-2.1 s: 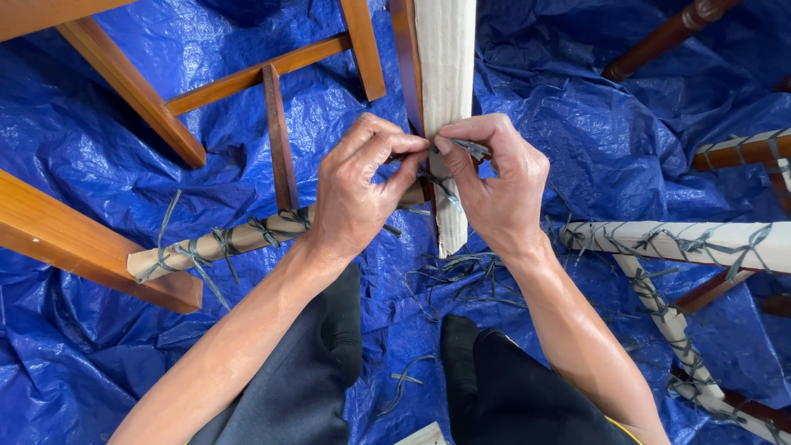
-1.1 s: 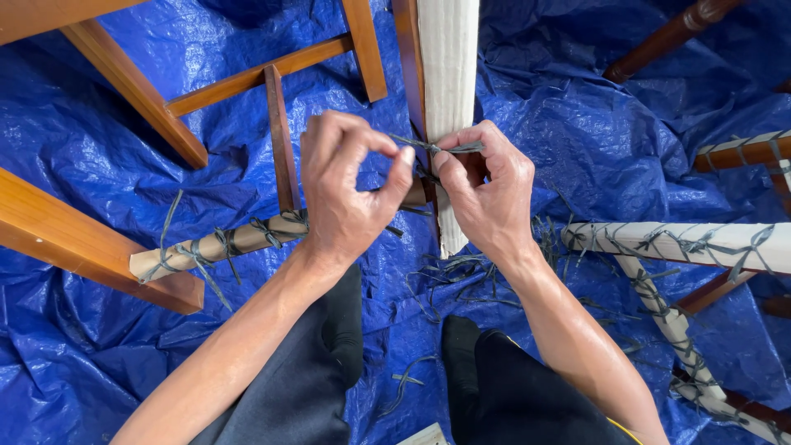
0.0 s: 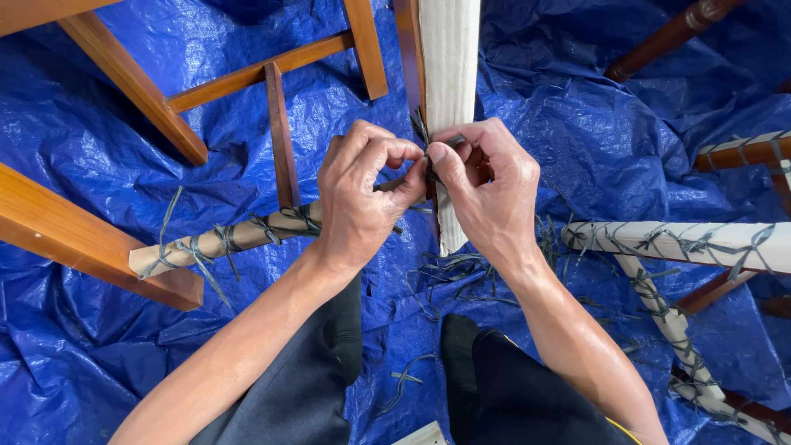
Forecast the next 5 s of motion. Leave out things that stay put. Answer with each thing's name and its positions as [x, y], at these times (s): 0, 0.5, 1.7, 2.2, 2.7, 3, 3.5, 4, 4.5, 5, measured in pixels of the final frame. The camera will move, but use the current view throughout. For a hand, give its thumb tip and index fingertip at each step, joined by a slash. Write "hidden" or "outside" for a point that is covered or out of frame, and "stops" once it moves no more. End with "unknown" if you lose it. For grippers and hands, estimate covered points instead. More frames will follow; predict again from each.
grey-green plastic string: [429, 151] [427, 150] [445, 142] stops
grey-green plastic string: hidden hidden hidden hidden hidden [514, 221] [604, 207] [553, 63] [513, 61] [472, 58]
left hand: [422, 164]/[410, 156] [417, 162]/[410, 156] [386, 171]/[369, 145] [262, 329]/[304, 347] [264, 302]/[301, 319] [236, 308]/[266, 311] [127, 368]/[151, 358] [381, 147]/[373, 126] [392, 32]/[404, 15] [389, 56]/[384, 86]
right hand: [435, 147]/[441, 144] [437, 151]/[439, 141] [508, 142]/[527, 131] [501, 301]/[505, 293] [508, 246]/[509, 233] [529, 240]/[525, 234] [687, 219]/[673, 208] [607, 77]/[599, 65] [469, 62]/[466, 54] [485, 43]/[477, 38]

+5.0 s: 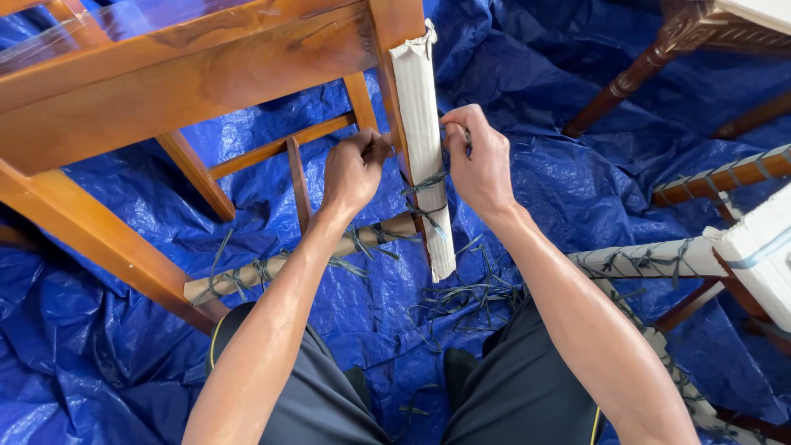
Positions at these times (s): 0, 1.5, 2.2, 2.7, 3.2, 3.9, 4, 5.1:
grey-green plastic string: [445, 133] [408, 175] [409, 169] [425, 180] [411, 180] [414, 160] [411, 159] [406, 155]
left hand: [388, 134]/[386, 154] [416, 177]/[408, 174] [407, 202]/[402, 202] [421, 189]/[417, 192] [404, 188]/[411, 174] [405, 157]/[413, 169] [396, 155]/[401, 162] [404, 173]/[402, 172]
right hand: [451, 124]/[446, 121] [436, 175]/[430, 161] [423, 169]/[423, 163] [423, 186]/[415, 172] [421, 188]/[413, 182] [424, 182]/[421, 171] [427, 176]/[429, 169] [416, 153]/[416, 144]

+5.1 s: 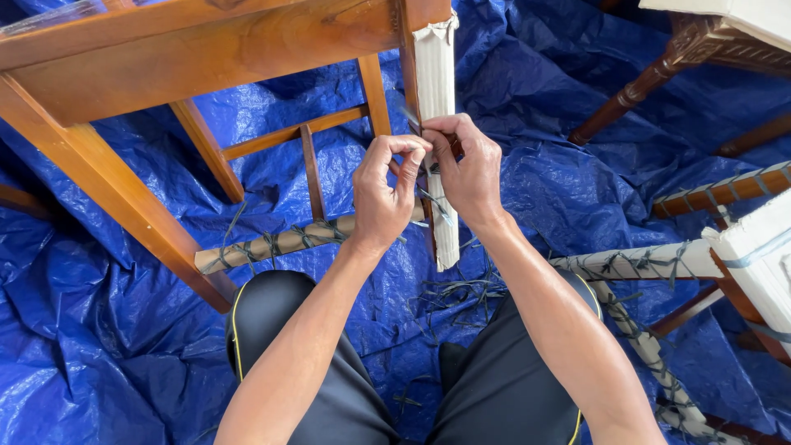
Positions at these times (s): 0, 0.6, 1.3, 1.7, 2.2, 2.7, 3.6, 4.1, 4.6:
left hand: [420, 146]/[417, 147] [414, 141]/[411, 142] [411, 148]/[422, 129] [417, 144]/[416, 133] [419, 140]/[414, 133] [421, 136]/[420, 128] [387, 128]/[387, 113] [401, 117]/[396, 110] [378, 111]/[375, 105]
right hand: [430, 131]/[431, 123] [419, 156]/[416, 134] [425, 148]/[421, 143] [428, 151]/[423, 136] [429, 136]/[437, 131] [431, 135]/[440, 134] [509, 128]/[516, 125] [459, 276]/[461, 266] [448, 275]/[451, 255]

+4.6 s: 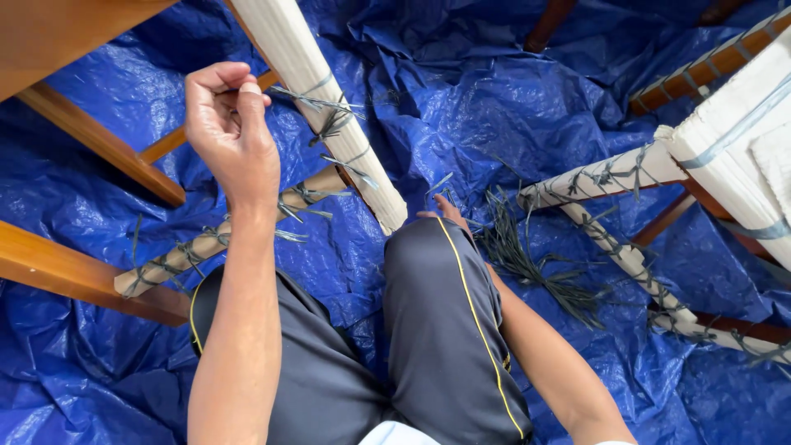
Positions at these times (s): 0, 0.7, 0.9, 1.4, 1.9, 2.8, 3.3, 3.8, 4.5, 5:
grey-green plastic string: hidden [443, 120] [358, 36] [259, 21] [324, 34] [252, 102] [255, 95] [265, 77] [286, 62] [272, 67]
left hand: [249, 79]/[241, 72] [241, 80]/[238, 72] [259, 62]/[262, 50] [243, 15]/[273, 20] [239, 56]/[244, 50] [281, 109]/[258, 106] [256, 106]/[257, 86] [263, 72]/[285, 87] [240, 62]/[244, 61] [233, 72]/[239, 75]
right hand: [423, 230]/[423, 208] [439, 106]/[439, 100] [359, 31]/[355, 19] [327, 13]/[325, 7] [349, 42]/[337, 24] [285, 104]/[254, 76] [277, 99]/[259, 90] [270, 91]/[262, 86] [318, 54]/[326, 58] [287, 70]/[283, 60]

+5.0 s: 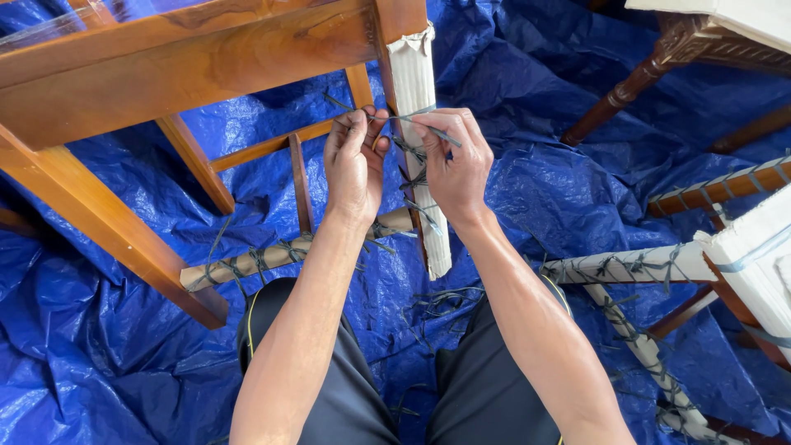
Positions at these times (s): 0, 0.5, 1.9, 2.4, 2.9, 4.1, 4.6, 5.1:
left hand: [359, 113]/[361, 116] [388, 127]/[386, 128] [401, 125]/[393, 115] [398, 121]/[388, 108] [402, 127]/[395, 127] [399, 137]/[389, 131] [390, 137]/[381, 133] [380, 132]/[370, 129]
right hand: [417, 123]/[418, 115] [413, 115]/[417, 113] [412, 116]/[417, 109] [409, 125]/[412, 118] [414, 124]/[413, 120] [398, 125]/[405, 118] [414, 119]/[423, 123] [436, 115]/[442, 118]

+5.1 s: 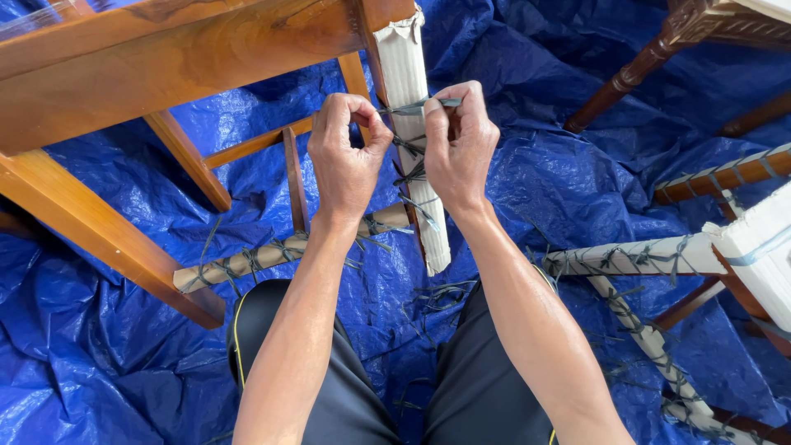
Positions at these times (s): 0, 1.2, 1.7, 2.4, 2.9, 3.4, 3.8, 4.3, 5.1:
grey-green plastic string: [405, 109] [414, 93] [414, 93] [414, 93] [414, 93] [414, 93] [414, 93] [414, 93] hidden
grey-green plastic string: hidden hidden hidden hidden [526, 132] [451, 58] [453, 47] [438, 32] [394, 47]
left hand: [378, 122]/[368, 119] [320, 131]/[330, 133] unknown
right hand: [436, 103]/[442, 106] [510, 228]/[512, 228] [490, 341]/[491, 335] [469, 298]/[470, 287] [538, 167]/[530, 144] [479, 49]/[457, 54] [474, 19]/[451, 31] [473, 10]/[454, 15] [397, 76]/[397, 76]

